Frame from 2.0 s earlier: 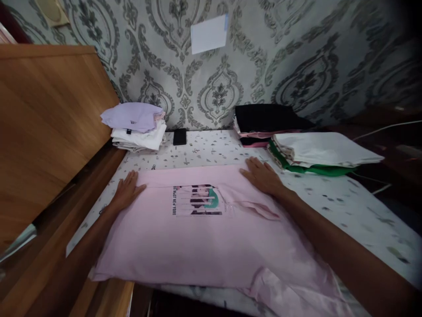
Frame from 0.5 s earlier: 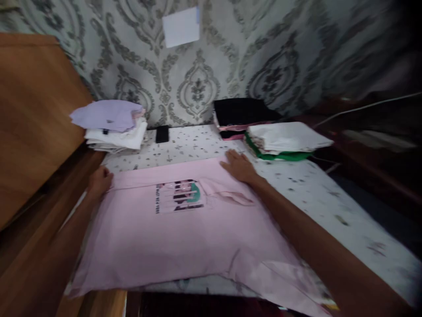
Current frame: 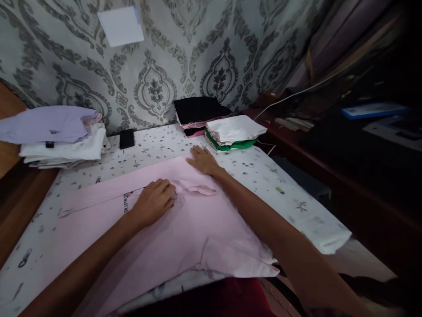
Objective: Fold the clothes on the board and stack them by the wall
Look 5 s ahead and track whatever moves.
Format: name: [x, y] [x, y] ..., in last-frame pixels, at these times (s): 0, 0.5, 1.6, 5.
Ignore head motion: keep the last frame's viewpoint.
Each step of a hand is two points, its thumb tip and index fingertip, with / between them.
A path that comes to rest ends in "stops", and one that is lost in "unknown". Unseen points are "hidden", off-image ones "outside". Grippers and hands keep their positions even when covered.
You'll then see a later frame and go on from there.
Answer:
pink printed T-shirt: [155, 225] [157, 222] [155, 224] [158, 198]
left hand: [173, 195]/[172, 194] [168, 192]/[168, 198] [145, 256]/[159, 247] [63, 235]/[60, 239]
right hand: [187, 159]/[191, 149] [187, 158]/[191, 148] [253, 207]/[247, 209] [235, 195]/[239, 199]

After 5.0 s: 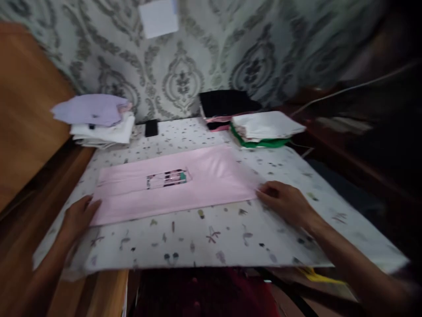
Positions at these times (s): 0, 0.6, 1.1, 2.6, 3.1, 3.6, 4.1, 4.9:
pink printed T-shirt: [177, 183] [169, 184] [171, 184] [169, 186] [172, 185] [171, 180] [164, 186] [171, 184]
left hand: [98, 201]/[95, 204] [120, 201]/[120, 186] [100, 204]/[102, 196] [201, 159]/[196, 160] [203, 160]/[198, 157] [217, 184]/[220, 169] [216, 183]/[218, 168] [123, 196]/[124, 194]
right hand: [255, 192]/[260, 197] [233, 187]/[232, 174] [231, 181]/[230, 171] [252, 177]/[242, 169] [278, 166]/[268, 160] [226, 195]/[223, 176] [208, 173]/[205, 163] [215, 158]/[212, 157]

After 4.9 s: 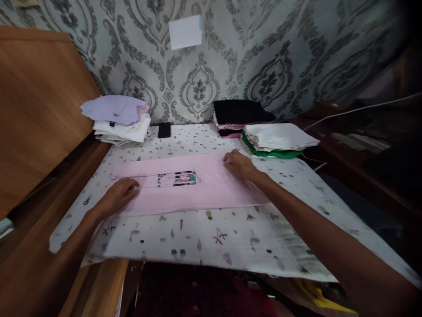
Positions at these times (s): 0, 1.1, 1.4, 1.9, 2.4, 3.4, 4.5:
pink printed T-shirt: [183, 183] [182, 184] [185, 183] [184, 183] [182, 182] [201, 182] [202, 180]
left hand: [139, 189]/[139, 187] [122, 166]/[122, 158] [122, 167]/[117, 165] [120, 165]/[115, 165] [120, 165]/[116, 162] [185, 162]/[185, 160] [190, 156]/[188, 153]
right hand: [228, 163]/[225, 162] [110, 226]/[115, 218] [102, 215]/[102, 215] [99, 211]/[101, 207] [100, 215]/[100, 212] [193, 201]/[189, 194] [196, 201]/[191, 192]

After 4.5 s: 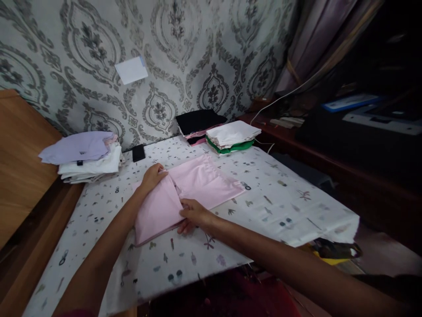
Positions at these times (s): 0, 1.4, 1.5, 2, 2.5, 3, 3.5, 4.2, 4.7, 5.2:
pink printed T-shirt: [181, 192] [179, 193] [180, 192] [179, 191] [179, 190] [182, 192] [183, 192] [188, 189] [205, 180] [208, 177]
left hand: [166, 172]/[164, 169] [166, 171]/[166, 169] [166, 173]/[165, 167] [181, 225]/[182, 203] [172, 234]/[180, 226] [142, 194]/[142, 185] [148, 214]/[141, 198] [164, 179]/[161, 170] [217, 181]/[209, 168] [225, 177]/[219, 167]
right hand: [179, 215]/[173, 207] [180, 213]/[172, 205] [180, 213]/[172, 206] [186, 204]/[181, 199] [157, 186]/[153, 179] [155, 187]/[155, 180] [156, 185]/[153, 181] [190, 160]/[179, 160] unknown

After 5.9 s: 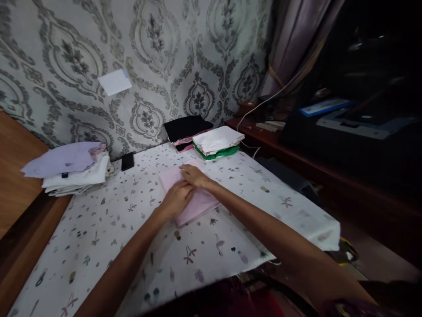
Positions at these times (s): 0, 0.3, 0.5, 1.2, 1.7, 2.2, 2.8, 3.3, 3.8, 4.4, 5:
pink printed T-shirt: [188, 194] [189, 194] [188, 193] [190, 189] [190, 190] [191, 190] [194, 188] [158, 211] [157, 214] [156, 213] [152, 209]
left hand: [192, 188]/[196, 187] [162, 171]/[162, 168] [166, 168]/[167, 167] [163, 172]/[164, 170] [180, 218]/[182, 215] [179, 223]/[177, 219] [186, 210]/[183, 211] unknown
right hand: [181, 170]/[176, 167] [180, 172]/[180, 166] [179, 173]/[180, 167] [179, 174]/[177, 169] [180, 174]/[180, 169] [181, 174]/[181, 168] [185, 170]/[183, 167] [186, 194]/[186, 191] [158, 190]/[161, 180] [175, 186]/[180, 182] [177, 194]/[175, 192]

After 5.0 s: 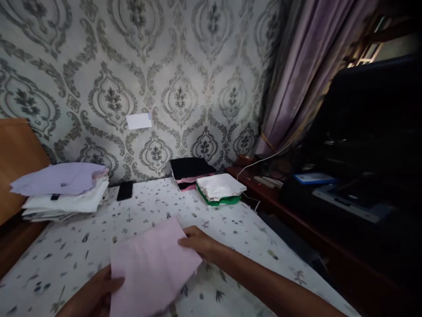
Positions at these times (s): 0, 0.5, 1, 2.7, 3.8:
pink printed T-shirt: [152, 267] [195, 171] [195, 163] [187, 167] [187, 167]
lavender shirt: [58, 179] [58, 179] [58, 179] hidden [87, 267]
left hand: [126, 277]/[132, 264] [175, 177]/[174, 170] [180, 169]/[179, 164] unknown
right hand: [178, 245]/[175, 242] [207, 167]/[206, 167] [208, 164]/[206, 164] [139, 212]/[137, 209] [167, 255]/[164, 246]

